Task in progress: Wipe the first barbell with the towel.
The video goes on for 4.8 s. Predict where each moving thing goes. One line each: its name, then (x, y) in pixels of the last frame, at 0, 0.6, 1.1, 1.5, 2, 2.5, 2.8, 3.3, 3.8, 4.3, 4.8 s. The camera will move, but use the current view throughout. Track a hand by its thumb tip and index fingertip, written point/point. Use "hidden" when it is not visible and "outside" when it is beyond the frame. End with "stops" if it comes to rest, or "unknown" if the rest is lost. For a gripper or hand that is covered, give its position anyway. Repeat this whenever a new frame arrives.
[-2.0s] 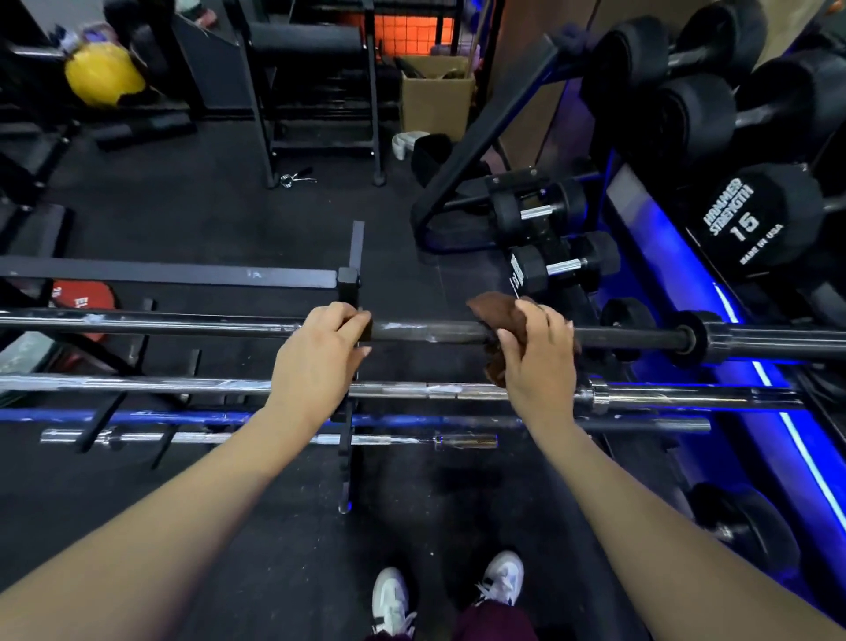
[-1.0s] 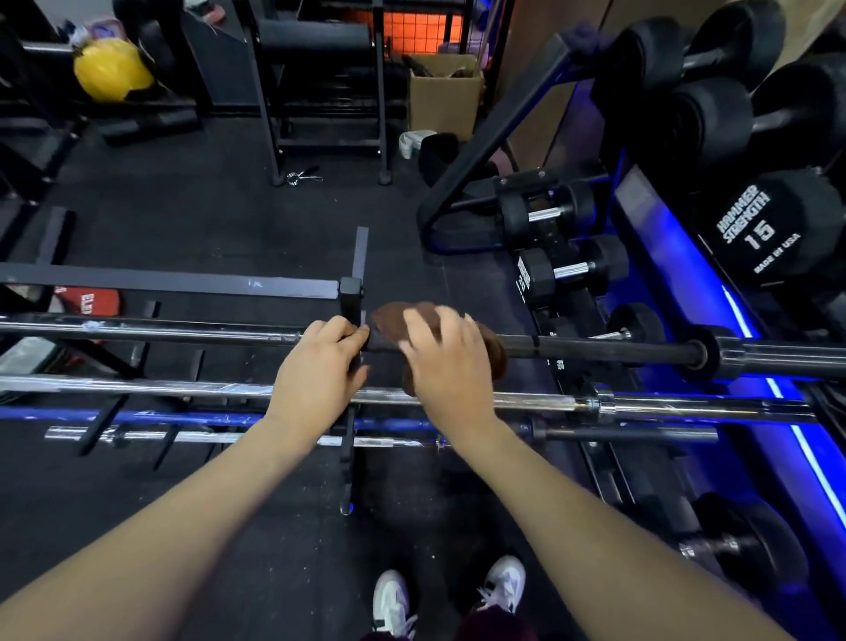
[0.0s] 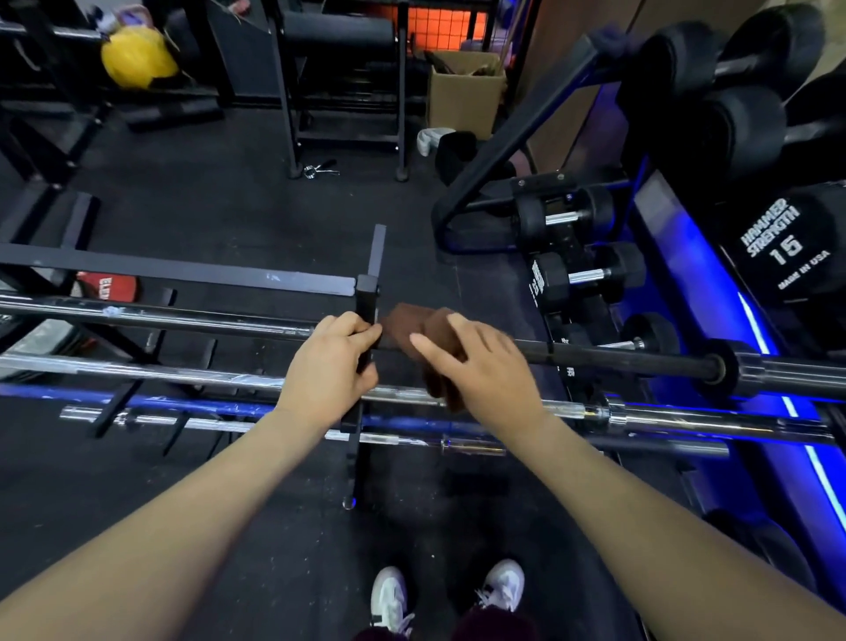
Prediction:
brown towel: (434, 344) (474, 347) (460, 348) (421, 345) (441, 346) (425, 352) (470, 348) (473, 352) (473, 355) (471, 355) (479, 354)
left hand: (364, 377)/(373, 337) (365, 377)/(374, 336) (364, 378)/(373, 336) (364, 374)/(374, 336) (375, 380)/(356, 322) (370, 375)/(351, 317) (379, 374)/(360, 318) (370, 375)/(353, 318) stops
right hand: (458, 366)/(423, 333) (497, 370)/(465, 339) (490, 372)/(456, 343) (427, 358)/(403, 332) (468, 367)/(438, 335) (387, 336)/(398, 324) (453, 349)/(455, 330) (475, 358)/(463, 338) (474, 361)/(461, 345) (480, 367)/(462, 348) (482, 356)/(475, 339)

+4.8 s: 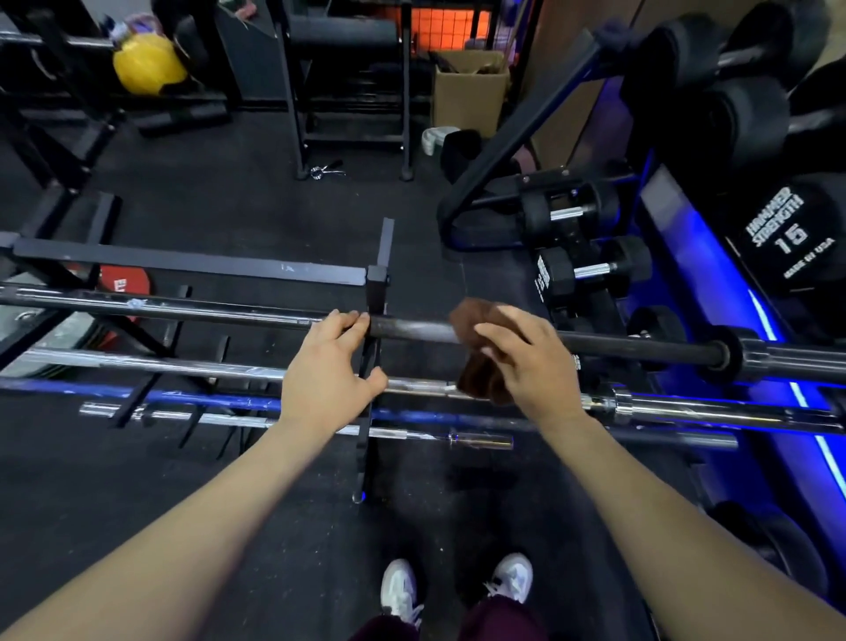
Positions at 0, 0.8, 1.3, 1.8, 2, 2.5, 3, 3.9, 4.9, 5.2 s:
brown towel: (484, 341) (423, 338) (458, 337) (485, 332) (400, 327) (402, 326) (427, 324) (408, 321) (414, 315) (531, 335)
left hand: (377, 364)/(362, 310) (379, 366)/(366, 312) (379, 366)/(364, 313) (381, 361)/(366, 325) (355, 355)/(359, 329) (346, 344)/(359, 334) (336, 346)/(354, 329) stops
right hand: (487, 342)/(480, 327) (404, 338)/(400, 325) (437, 341)/(428, 318) (458, 339)/(459, 317) (395, 344)/(391, 321) (402, 343)/(400, 317) (431, 332)/(431, 314) (399, 343)/(399, 323) (406, 336)/(410, 320) (535, 336)/(549, 322)

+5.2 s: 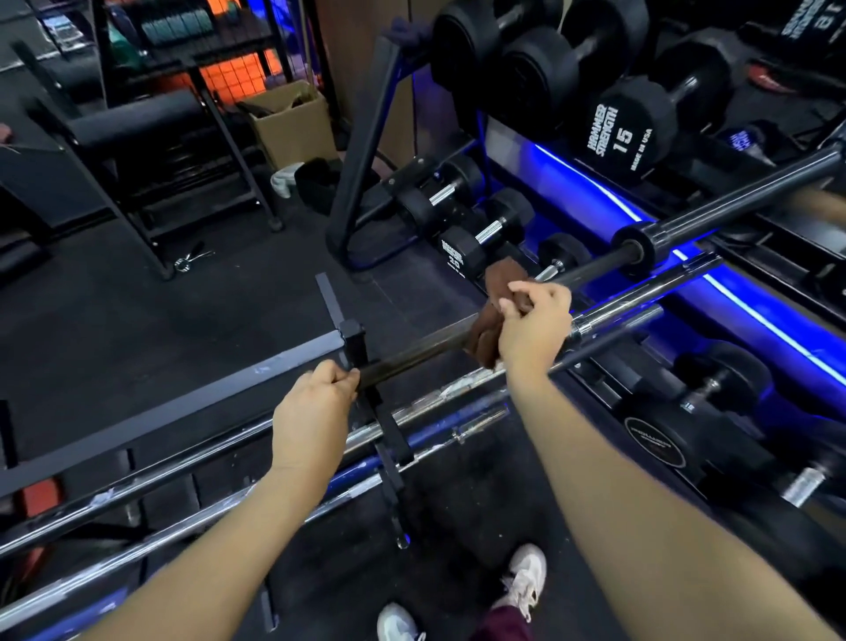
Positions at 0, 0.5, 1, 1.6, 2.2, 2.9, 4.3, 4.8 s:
brown towel: (500, 311) (473, 322) (418, 344) (383, 365) (341, 394) (338, 392) (250, 437) (196, 463)
left hand: (337, 422)/(348, 384) (341, 428)/(353, 389) (327, 410)/(351, 376) (305, 413)/(323, 387) (226, 479)/(222, 447) (223, 481)/(223, 453) (44, 544)/(65, 487) outside/(32, 518)
right hand: (503, 309)/(507, 292) (481, 316)/(480, 299) (426, 335)/(426, 322) (392, 375)/(384, 366) (380, 428)/(337, 401) (290, 423)/(271, 418) (188, 453)/(211, 428) (142, 466)/(163, 441)

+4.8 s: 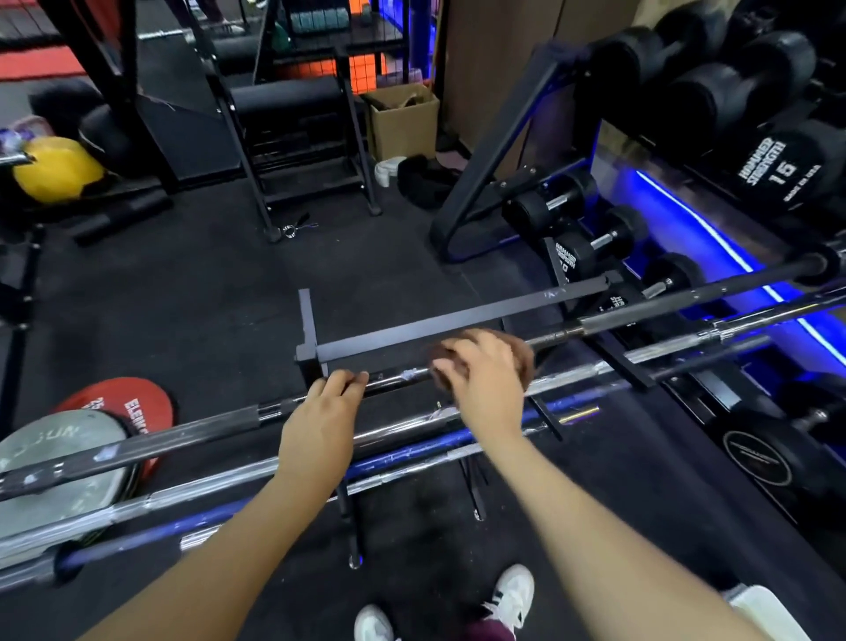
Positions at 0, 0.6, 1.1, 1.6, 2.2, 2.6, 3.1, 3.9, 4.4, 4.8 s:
brown towel: (482, 362) (508, 353) (447, 370) (403, 385) (394, 390) (463, 372) (402, 387) (442, 385) (454, 379) (506, 367)
left hand: (326, 438)/(357, 380) (322, 452)/(355, 391) (324, 431)/(357, 376) (337, 437)/(336, 397) (337, 430)/(325, 385) (338, 427)/(326, 382) (333, 440)/(291, 390) (334, 437)/(294, 389) (334, 436)/(295, 388) (342, 434)/(310, 391)
right hand: (444, 356)/(450, 342) (474, 344)/(482, 332) (419, 374)/(417, 349) (355, 392)/(361, 361) (346, 429)/(341, 392) (422, 382)/(422, 353) (372, 416)/(362, 396) (402, 408)/(391, 378) (418, 391)/(407, 361) (504, 361)/(498, 336)

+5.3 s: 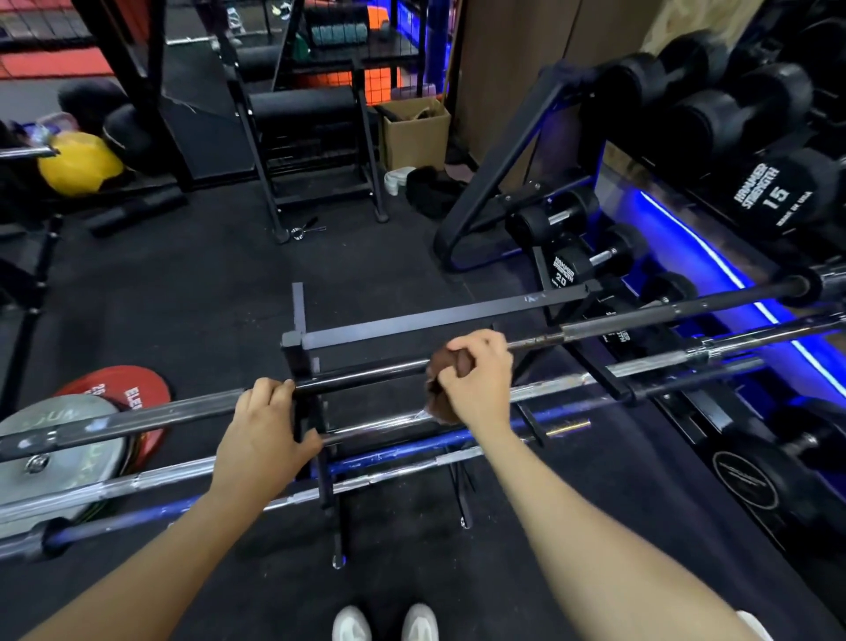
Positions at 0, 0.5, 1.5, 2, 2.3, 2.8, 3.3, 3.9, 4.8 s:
brown towel: (452, 379) (427, 379) (378, 381) (331, 393) (323, 401) (277, 401) (296, 397) (296, 398) (302, 395)
left hand: (315, 429)/(290, 382) (321, 426)/(294, 380) (243, 395)/(255, 378) (245, 394)/(259, 377) (242, 395)/(253, 372) (197, 408)/(209, 379) (195, 404)/(206, 377) (197, 405)/(208, 380) (198, 404)/(207, 389)
right hand: (451, 373)/(446, 353) (404, 369)/(400, 345) (371, 382)/(374, 348) (314, 410)/(300, 385) (327, 406)/(311, 385) (287, 429)/(260, 389) (293, 413)/(265, 390) (297, 424)/(268, 392) (255, 433)/(234, 394)

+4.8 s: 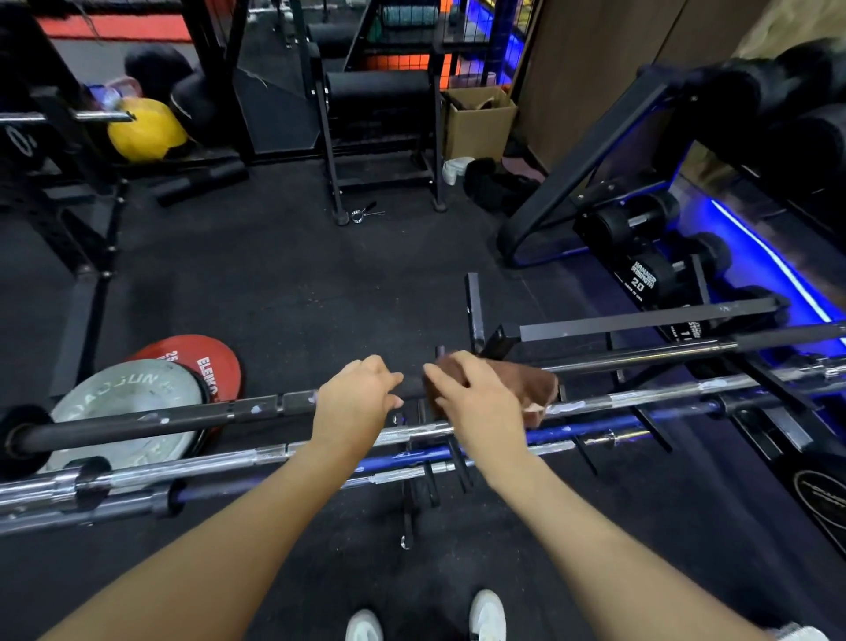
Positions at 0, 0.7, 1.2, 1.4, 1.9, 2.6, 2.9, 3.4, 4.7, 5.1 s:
brown towel: (496, 386) (477, 389) (421, 397) (453, 388) (461, 388) (411, 398) (446, 396) (423, 397) (386, 395) (386, 406)
left hand: (400, 387)/(398, 372) (387, 409)/(385, 376) (323, 403)/(324, 383) (328, 398)/(329, 376) (328, 402)/(329, 383) (325, 409)/(328, 389) (332, 393)/(336, 372) (325, 399)/(331, 386) (397, 406)/(355, 326) (391, 383)/(387, 354)
right hand: (444, 419)/(428, 379) (431, 407)/(415, 367) (386, 409)/(366, 372) (429, 378)/(433, 345) (424, 361)/(435, 350) (348, 383)/(359, 362) (387, 366)/(401, 357) (360, 377)/(374, 361) (446, 373)/(439, 360) (449, 375)/(443, 364)

